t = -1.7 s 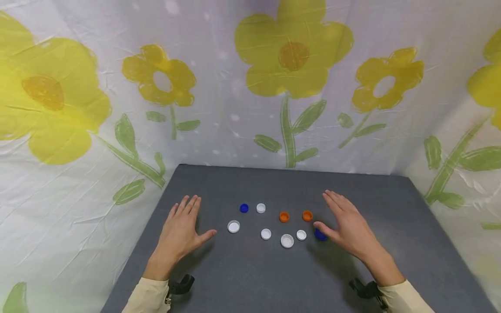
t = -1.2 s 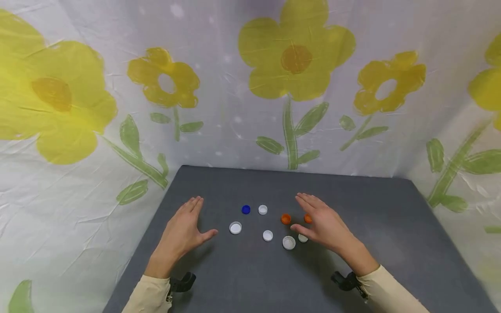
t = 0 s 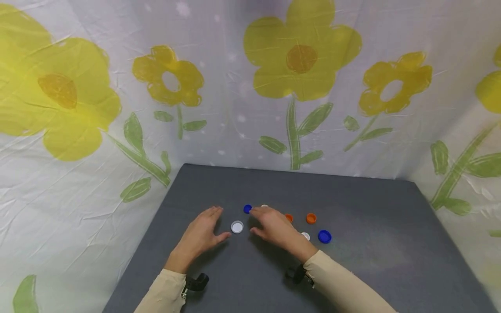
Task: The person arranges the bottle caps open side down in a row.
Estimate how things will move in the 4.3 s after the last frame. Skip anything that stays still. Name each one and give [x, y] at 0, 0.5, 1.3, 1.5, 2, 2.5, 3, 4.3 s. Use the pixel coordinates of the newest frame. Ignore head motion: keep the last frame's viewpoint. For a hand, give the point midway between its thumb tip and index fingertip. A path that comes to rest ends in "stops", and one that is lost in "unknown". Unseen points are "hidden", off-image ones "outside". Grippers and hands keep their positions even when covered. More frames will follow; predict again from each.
plain white bottle cap: [237, 227] [237, 227] [238, 227] [239, 226] [242, 230] [248, 245] [249, 254] [248, 257]
left hand: [221, 221] [229, 224] [233, 226] [233, 226] [235, 229] [241, 242] [243, 253] [241, 256]
right hand: [246, 220] [241, 229] [239, 228] [238, 227] [240, 230] [247, 244] [247, 253] [246, 257]

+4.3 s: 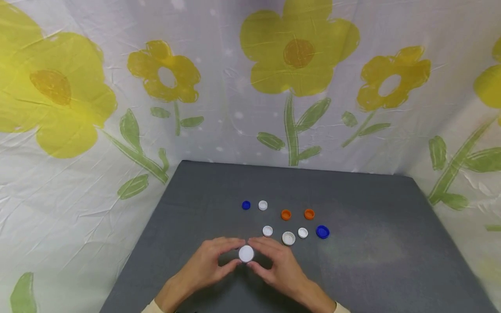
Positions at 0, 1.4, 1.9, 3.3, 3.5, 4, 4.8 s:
plain white bottle cap: [246, 253] [232, 285] stops
left hand: [239, 252] [226, 286] [225, 284] [246, 229] [252, 225] [256, 227] [259, 232]
right hand: [243, 253] [231, 285] [233, 282] [268, 226] [269, 225] [266, 227] [266, 230]

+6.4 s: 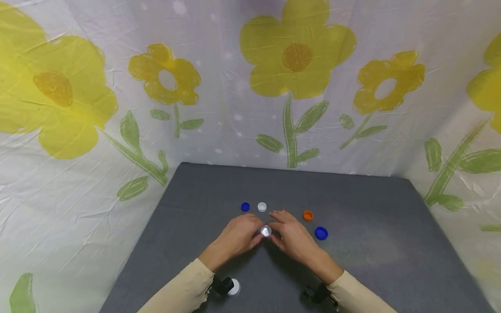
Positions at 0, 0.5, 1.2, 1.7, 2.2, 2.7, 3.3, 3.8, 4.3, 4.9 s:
white bottle cap with green logo: [266, 231] [265, 236] [265, 250] [266, 251] [264, 245] [264, 252] [289, 288] stops
left hand: [258, 232] [259, 236] [259, 250] [259, 250] [259, 246] [260, 248] [255, 248] [259, 250] [269, 255] [283, 279]
right hand: [265, 231] [265, 236] [264, 251] [262, 250] [263, 246] [263, 247] [270, 251] [275, 253] [284, 258] [288, 275]

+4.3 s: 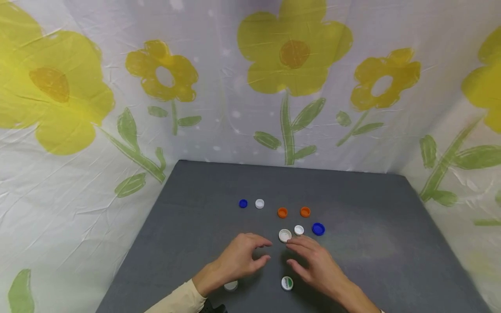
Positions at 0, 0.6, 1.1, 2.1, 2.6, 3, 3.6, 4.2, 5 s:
white bottle cap with green logo: [287, 283] [287, 283] [288, 283] [260, 273] [253, 286] stops
left hand: [267, 251] [281, 274] [279, 281] [253, 272] [245, 285] [243, 287] [259, 237] [272, 236] [275, 237]
right hand: [282, 253] [286, 270] [284, 282] [259, 273] [250, 286] [251, 287] [280, 234] [287, 233] [283, 235]

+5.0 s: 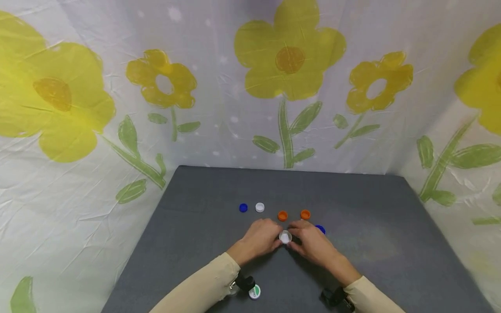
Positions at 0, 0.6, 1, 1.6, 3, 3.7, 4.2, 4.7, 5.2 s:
large white bottle cap: [285, 237] [281, 232] [275, 238] [275, 239] [271, 237] [276, 239] [283, 260] [280, 285] [277, 293]
left hand: [275, 240] [273, 233] [267, 238] [267, 238] [264, 237] [268, 239] [275, 260] [270, 285] [268, 293]
right hand: [283, 237] [279, 232] [273, 238] [270, 238] [267, 236] [272, 238] [280, 260] [275, 284] [271, 292]

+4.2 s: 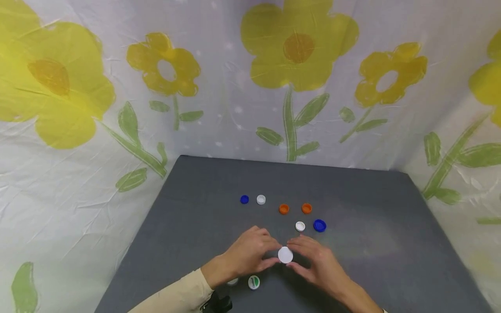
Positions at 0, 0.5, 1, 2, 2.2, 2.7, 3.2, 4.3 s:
large white bottle cap: [285, 255] [280, 279] [278, 286] stops
left hand: [277, 254] [271, 278] [268, 286] [284, 225] [289, 221] [290, 228] [289, 228] [286, 228]
right hand: [281, 254] [276, 278] [271, 285] [299, 221] [300, 219] [300, 226] [297, 228] [291, 228]

